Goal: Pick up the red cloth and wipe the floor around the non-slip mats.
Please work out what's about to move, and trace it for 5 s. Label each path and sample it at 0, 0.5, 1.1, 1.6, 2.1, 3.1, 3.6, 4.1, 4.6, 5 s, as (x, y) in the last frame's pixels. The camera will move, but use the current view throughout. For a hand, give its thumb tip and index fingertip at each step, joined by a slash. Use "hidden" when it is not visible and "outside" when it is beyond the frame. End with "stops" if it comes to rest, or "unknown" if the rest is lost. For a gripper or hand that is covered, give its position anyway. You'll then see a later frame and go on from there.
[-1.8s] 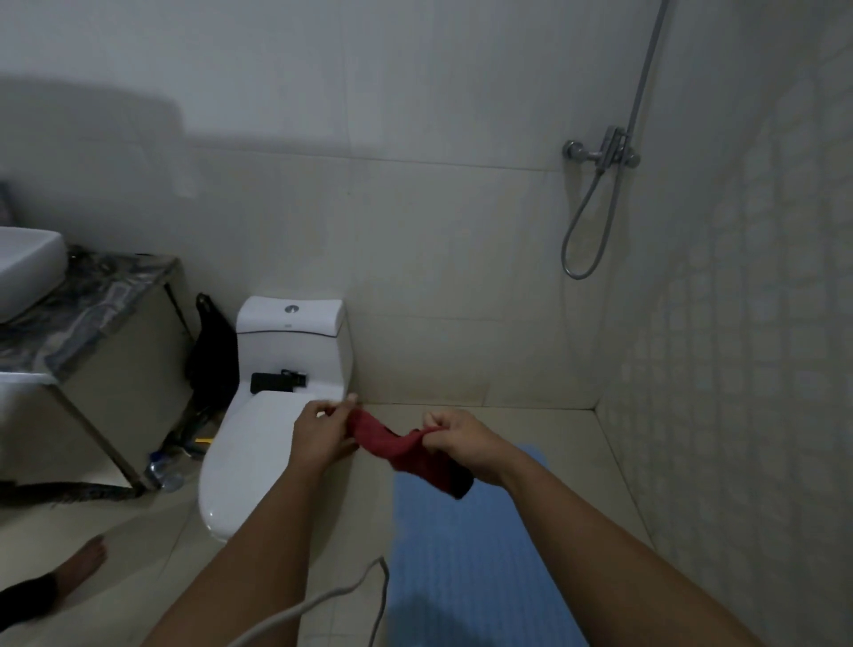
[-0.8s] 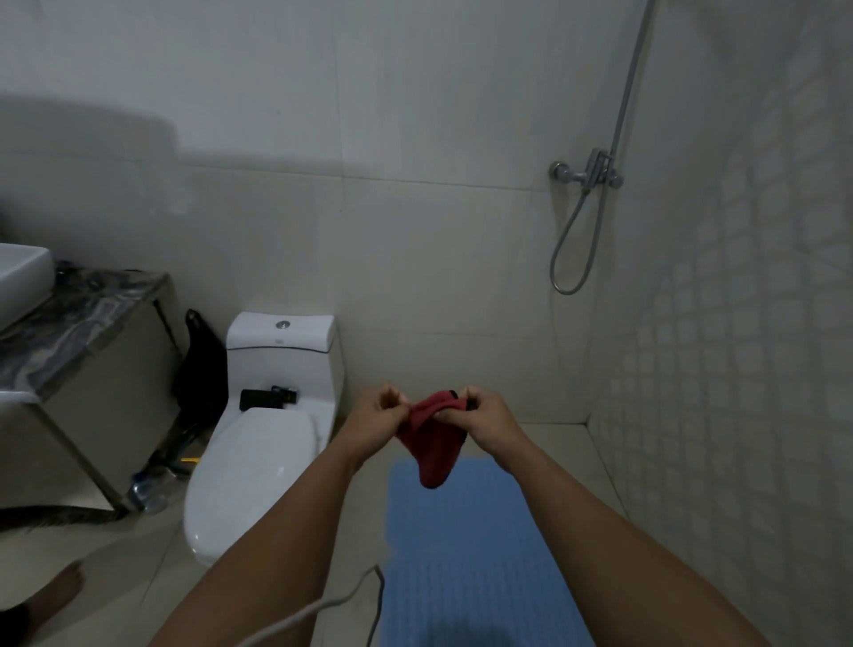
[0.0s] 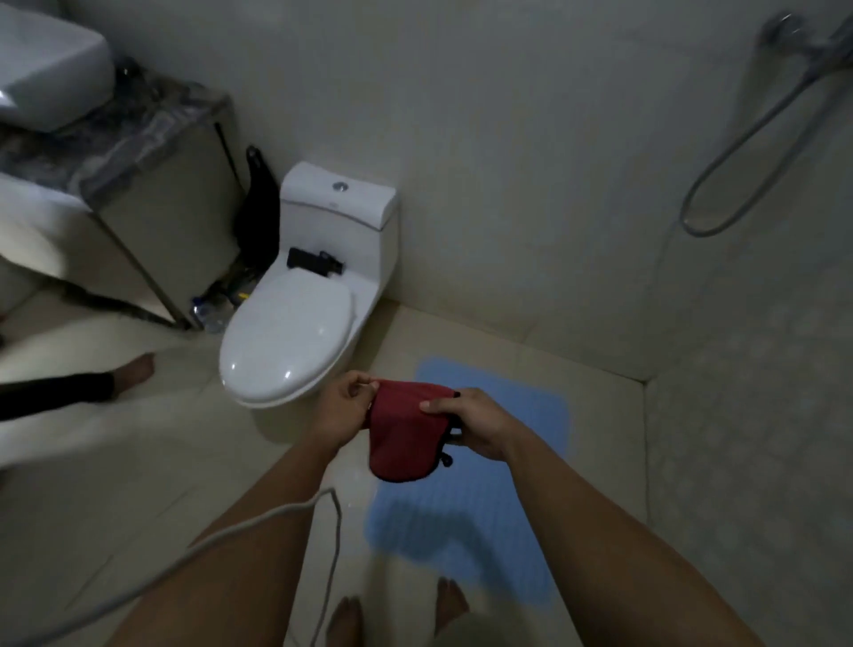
red cloth with black trim: (407, 430) (407, 502) (386, 430) (343, 532) (361, 492) (389, 379) (392, 378) (402, 362) (400, 365) (483, 368)
left hand: (371, 389)/(377, 394) (379, 514)/(382, 515) (372, 546)/(360, 535) (332, 549)/(329, 542) (350, 548)/(343, 541) (421, 425)/(416, 413) stops
right hand: (420, 409)/(419, 407) (412, 478)/(407, 490) (382, 435)/(385, 437) (363, 556)/(350, 550) (369, 525)/(362, 509) (386, 392)/(384, 381) (387, 392)/(385, 384) (397, 374)/(397, 366) (397, 376)/(396, 368) (472, 372)/(475, 368)

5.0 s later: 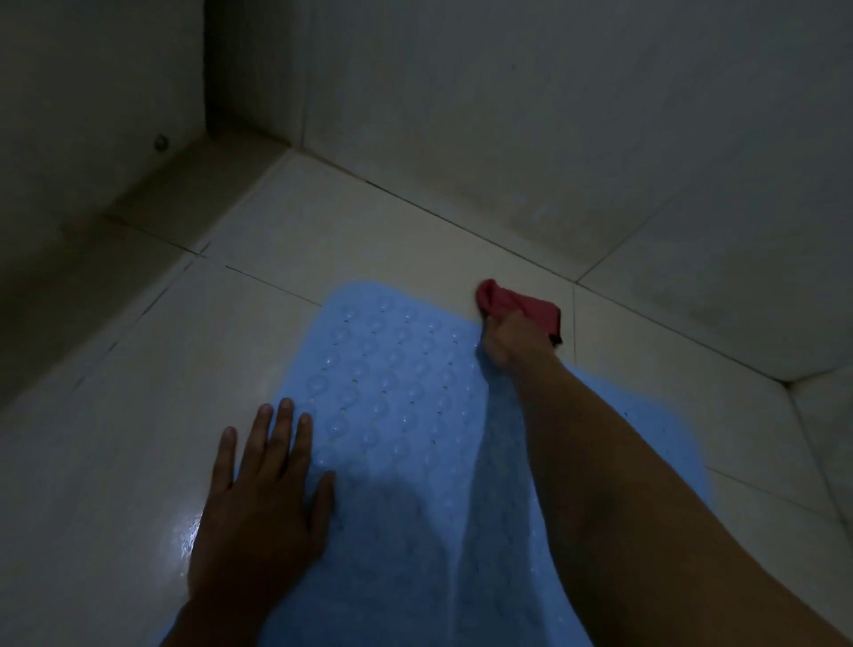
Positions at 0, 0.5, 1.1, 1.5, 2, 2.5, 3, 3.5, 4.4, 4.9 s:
red cloth with black trim: (520, 308) (499, 308) (499, 307) (541, 317) (558, 325) (675, 385) (693, 404) (742, 479) outside outside
left hand: (326, 477)/(299, 422) (324, 475)/(300, 417) (500, 468)/(477, 420) (499, 475)/(476, 420) (498, 472)/(474, 418) (499, 473)/(478, 418) (499, 473)/(476, 417) (500, 470)/(474, 415) (518, 501)/(469, 413) (521, 494)/(486, 422)
right hand: (491, 318)/(493, 310) (477, 330)/(475, 306) (475, 331)/(479, 305) (530, 343)/(512, 314) (539, 349)/(535, 335) (645, 394)/(649, 374) (678, 422)/(665, 397) (719, 503)/(708, 479) outside outside

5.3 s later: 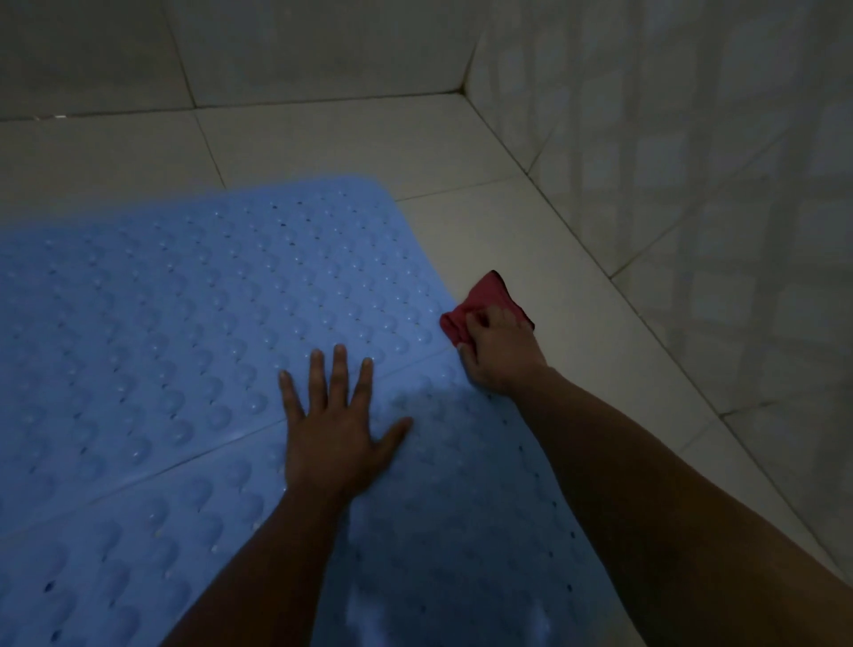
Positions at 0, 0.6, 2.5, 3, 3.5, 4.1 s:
red cloth with black trim: (485, 306) (551, 353) outside outside outside outside
left hand: (405, 420)/(364, 363) (398, 414)/(363, 361) outside/(322, 643) outside/(331, 630) outside unknown
right hand: (463, 345)/(473, 320) (538, 388)/(535, 358) outside unknown

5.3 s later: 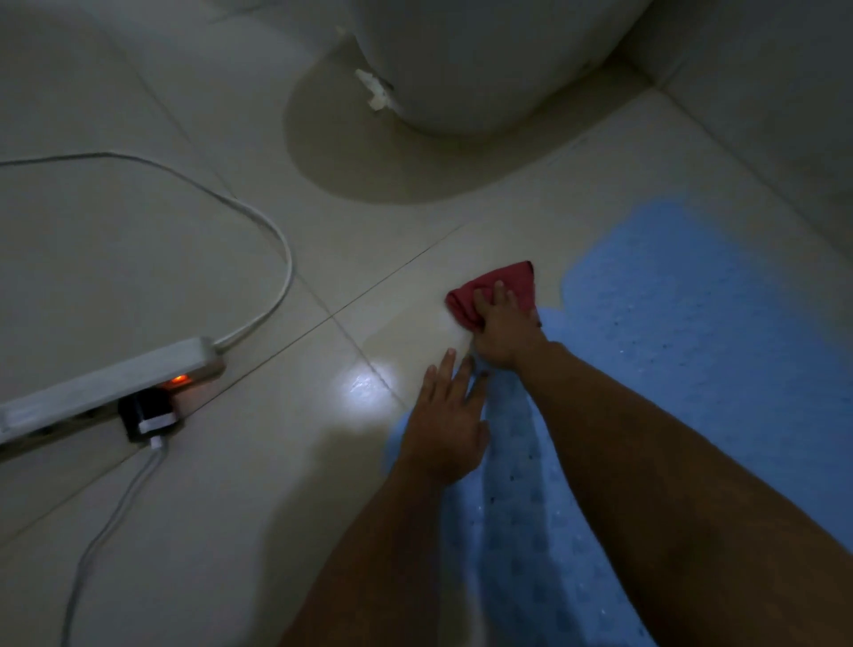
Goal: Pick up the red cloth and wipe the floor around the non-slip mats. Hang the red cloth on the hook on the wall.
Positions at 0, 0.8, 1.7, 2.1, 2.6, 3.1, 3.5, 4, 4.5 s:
red cloth with black trim: (493, 292) (549, 239) (587, 209) (555, 240) (417, 359) hidden hidden hidden hidden
left hand: (483, 424)/(478, 381) (517, 416)/(506, 360) (518, 409)/(507, 355) (514, 410)/(505, 358) (369, 350)/(375, 340) unknown
right hand: (476, 339)/(480, 287) (520, 267)/(539, 232) (562, 231)/(582, 202) (533, 278)/(540, 239) (408, 395)/(399, 384) unknown

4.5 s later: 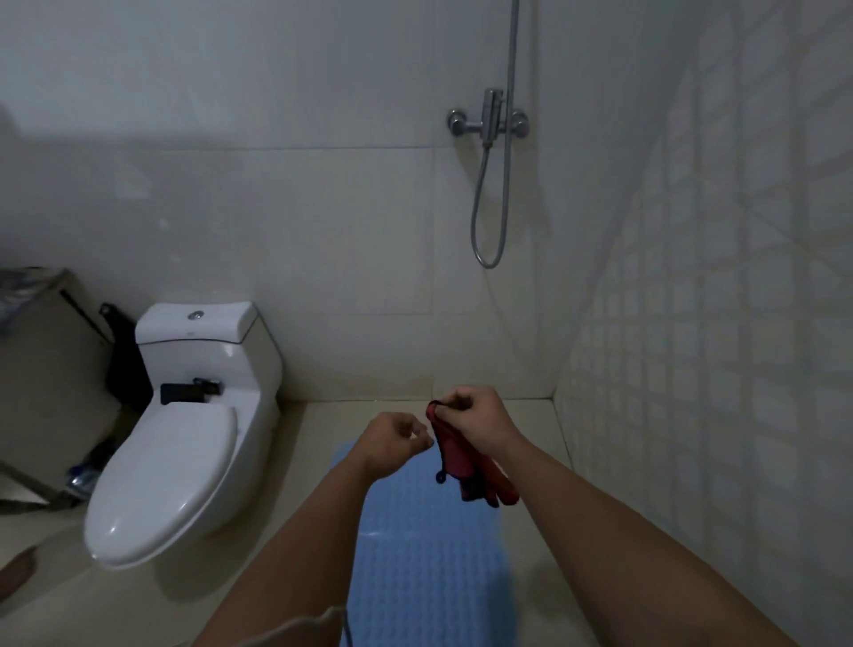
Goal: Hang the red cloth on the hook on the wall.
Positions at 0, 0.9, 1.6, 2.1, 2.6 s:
red cloth with black trim: (467, 460) (197, 556) outside hidden hidden
left hand: (427, 442)/(424, 444) (151, 526)/(131, 538) unknown
right hand: (436, 412)/(437, 411) (203, 504)/(226, 504) unknown

